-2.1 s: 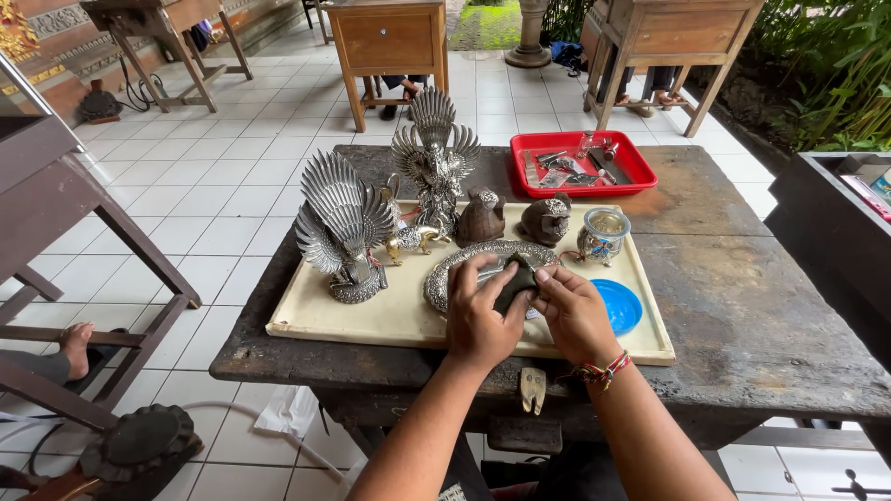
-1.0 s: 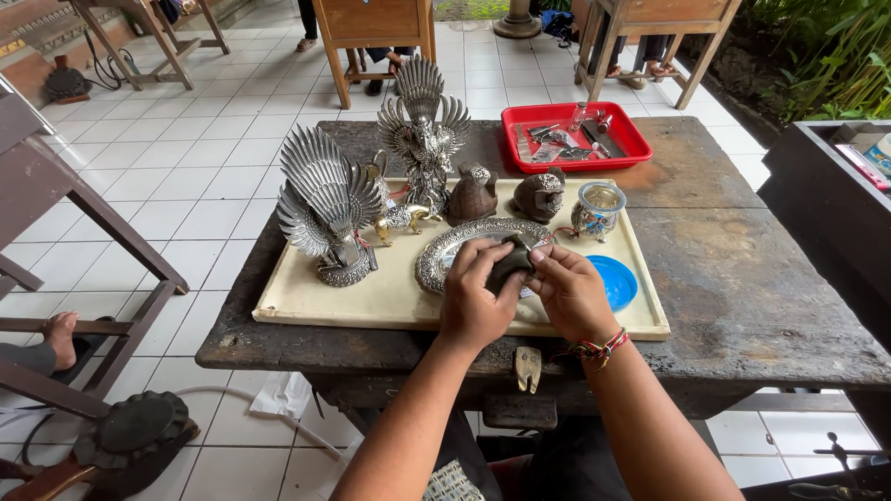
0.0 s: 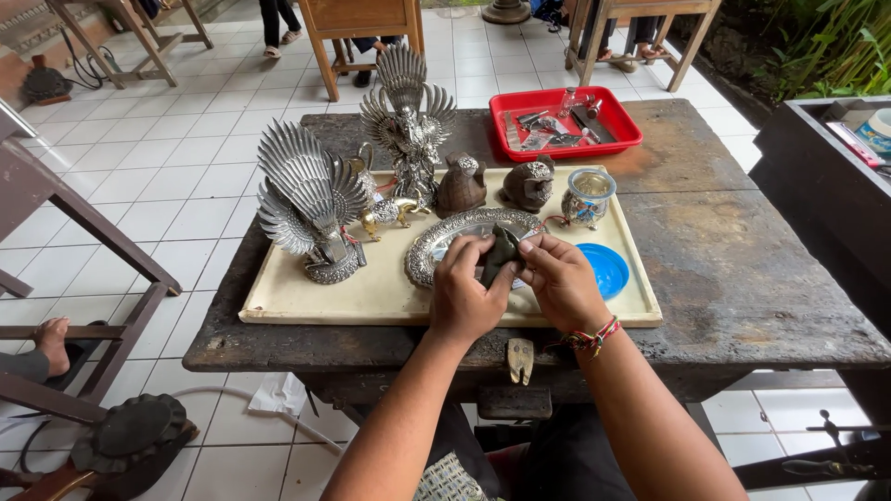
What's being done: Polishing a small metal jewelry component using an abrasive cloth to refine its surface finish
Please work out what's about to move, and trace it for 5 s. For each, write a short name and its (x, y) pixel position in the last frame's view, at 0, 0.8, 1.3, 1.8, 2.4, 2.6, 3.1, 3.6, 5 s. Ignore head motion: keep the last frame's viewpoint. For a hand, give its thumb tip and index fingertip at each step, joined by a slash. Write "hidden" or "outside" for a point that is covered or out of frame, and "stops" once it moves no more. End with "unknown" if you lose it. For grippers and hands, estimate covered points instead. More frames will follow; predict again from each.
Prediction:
left hand: (511, 265)/(495, 241) (507, 270)/(498, 239) (508, 271)/(505, 241) (512, 271)/(502, 239) (507, 269)/(502, 239) (504, 275)/(504, 247) (515, 261)/(508, 236) (514, 257)/(504, 224) (526, 269)/(502, 241)
right hand: (522, 243)/(518, 250) (519, 245)/(512, 249) (520, 242)/(515, 251) (520, 244)/(513, 251) (521, 247)/(513, 244) (523, 253)/(526, 236) (534, 253)/(534, 236) (529, 255)/(533, 231) (533, 245)/(539, 235)

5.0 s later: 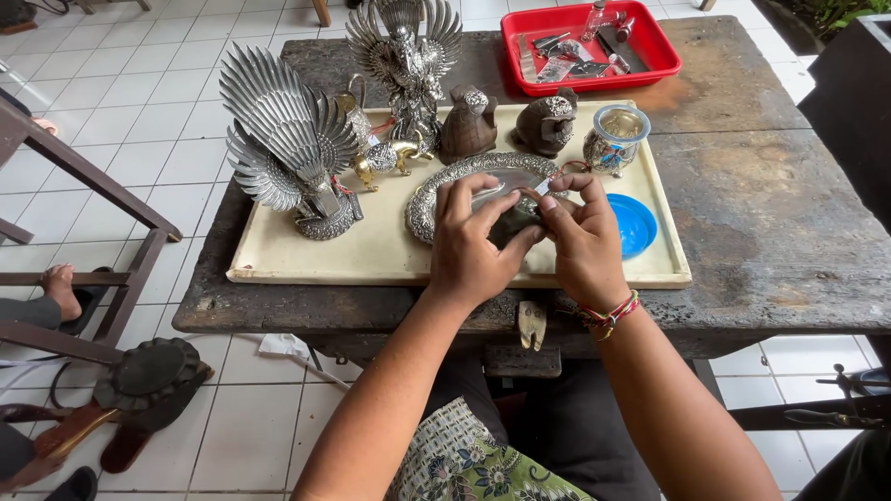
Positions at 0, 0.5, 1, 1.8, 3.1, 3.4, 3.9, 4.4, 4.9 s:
left hand: (541, 228)/(514, 196) (526, 227)/(519, 189) (531, 214)/(500, 171) (508, 220)/(526, 190) (537, 226)/(509, 199) (534, 224)/(520, 193) (534, 230)/(527, 198) stops

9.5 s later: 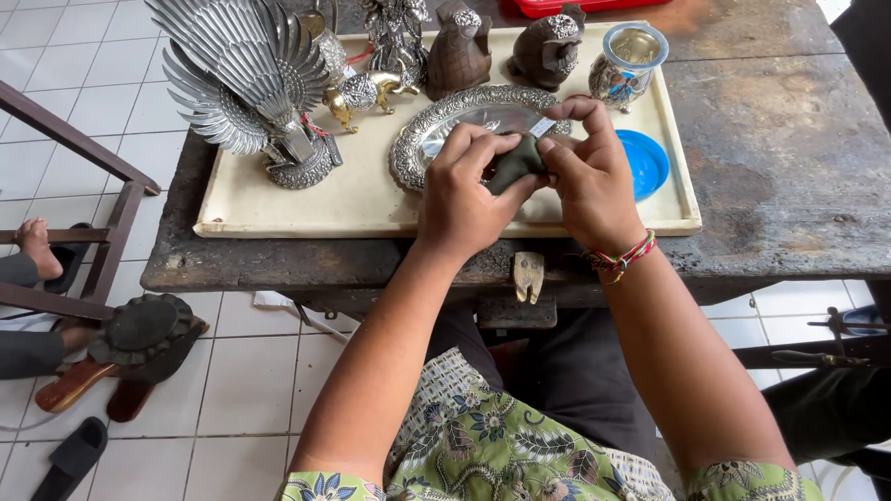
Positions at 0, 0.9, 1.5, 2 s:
small silver-trimmed jewelry piece with white tag: (543, 154) (546, 153) (550, 137) (551, 144)

